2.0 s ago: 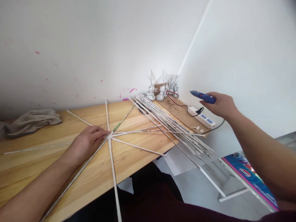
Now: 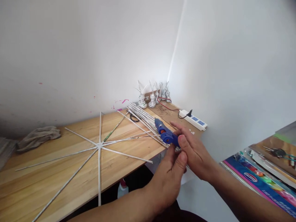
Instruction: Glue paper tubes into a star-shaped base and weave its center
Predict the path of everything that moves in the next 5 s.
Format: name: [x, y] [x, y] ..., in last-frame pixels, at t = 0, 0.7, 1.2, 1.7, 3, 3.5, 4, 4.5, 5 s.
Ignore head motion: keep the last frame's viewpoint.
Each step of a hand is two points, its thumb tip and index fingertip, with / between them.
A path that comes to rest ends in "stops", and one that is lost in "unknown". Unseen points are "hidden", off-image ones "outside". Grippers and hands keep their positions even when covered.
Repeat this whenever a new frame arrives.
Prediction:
blue hot glue gun: [166, 133] [175, 145] [168, 160] [157, 165] [111, 133] [107, 136] stops
left hand: [185, 151]/[183, 137] [197, 157]/[192, 154] [187, 177]/[182, 172] [172, 186]/[170, 179] [92, 144]/[96, 143] stops
right hand: [178, 137]/[171, 123] [192, 178]/[189, 170] [187, 193]/[179, 182] [183, 179]/[176, 171] [111, 143]/[118, 144] [106, 143]/[116, 145] [106, 141]/[116, 144] stops

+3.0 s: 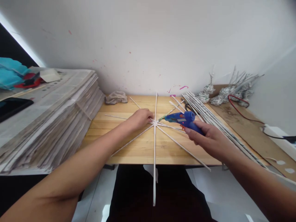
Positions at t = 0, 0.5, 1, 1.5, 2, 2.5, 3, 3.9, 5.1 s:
blue hot glue gun: [184, 119] [168, 116] [168, 114] [167, 115] [167, 115] [167, 116] [167, 117] [196, 120] outside
left hand: [151, 119]/[153, 120] [153, 119]/[154, 121] [152, 118]/[153, 120] [152, 118]/[153, 120] [152, 118]/[153, 120] [152, 118]/[153, 121] [152, 119]/[153, 121] [153, 120]/[153, 122] [154, 125]/[155, 126]
right hand: [184, 129]/[186, 133] [171, 126]/[175, 131] [170, 124]/[175, 130] [170, 124]/[177, 130] [169, 125]/[176, 130] [170, 125]/[178, 130] [169, 126]/[177, 130] [197, 133]/[199, 136] outside

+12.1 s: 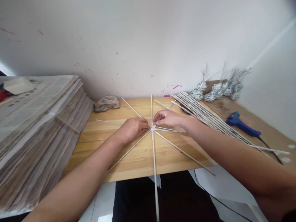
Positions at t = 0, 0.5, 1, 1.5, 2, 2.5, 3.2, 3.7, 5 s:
bundle of paper tubes: [216, 122] [216, 122] [216, 122] [215, 122] [216, 118] [218, 119] [236, 128] [228, 128] [228, 128]
single paper tube: [169, 109] [169, 109] [169, 109] [169, 109] [169, 109] [169, 109] [169, 109] [206, 132] [206, 133]
right hand: [156, 124]/[154, 122] [155, 125]/[155, 124] [177, 118]/[177, 125] [197, 114]/[199, 119] [202, 113]/[201, 117] [209, 122]/[211, 128] [234, 126]/[235, 139] [225, 144]/[222, 145] [223, 145]/[225, 149]

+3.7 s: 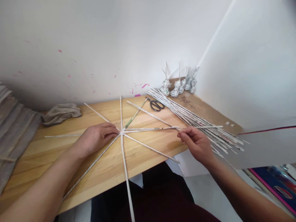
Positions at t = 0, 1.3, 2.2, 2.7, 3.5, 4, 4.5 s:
left hand: [118, 136]/[120, 134] [117, 136]/[120, 134] [117, 136]/[120, 134] [117, 135]/[120, 134] [115, 134]/[119, 133] [117, 131]/[117, 129] [113, 126]/[113, 128]
right hand: [182, 134]/[181, 135] [179, 135]/[182, 138] [189, 137]/[197, 148] [191, 165]/[193, 168] [150, 141]/[158, 144] [119, 128]/[127, 135] [111, 127]/[117, 132]

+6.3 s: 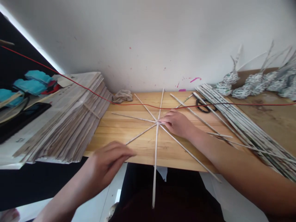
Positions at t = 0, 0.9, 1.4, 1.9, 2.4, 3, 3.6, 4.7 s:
left hand: [132, 153]/[142, 148] [154, 124]/[159, 122] [153, 123]/[158, 122] stops

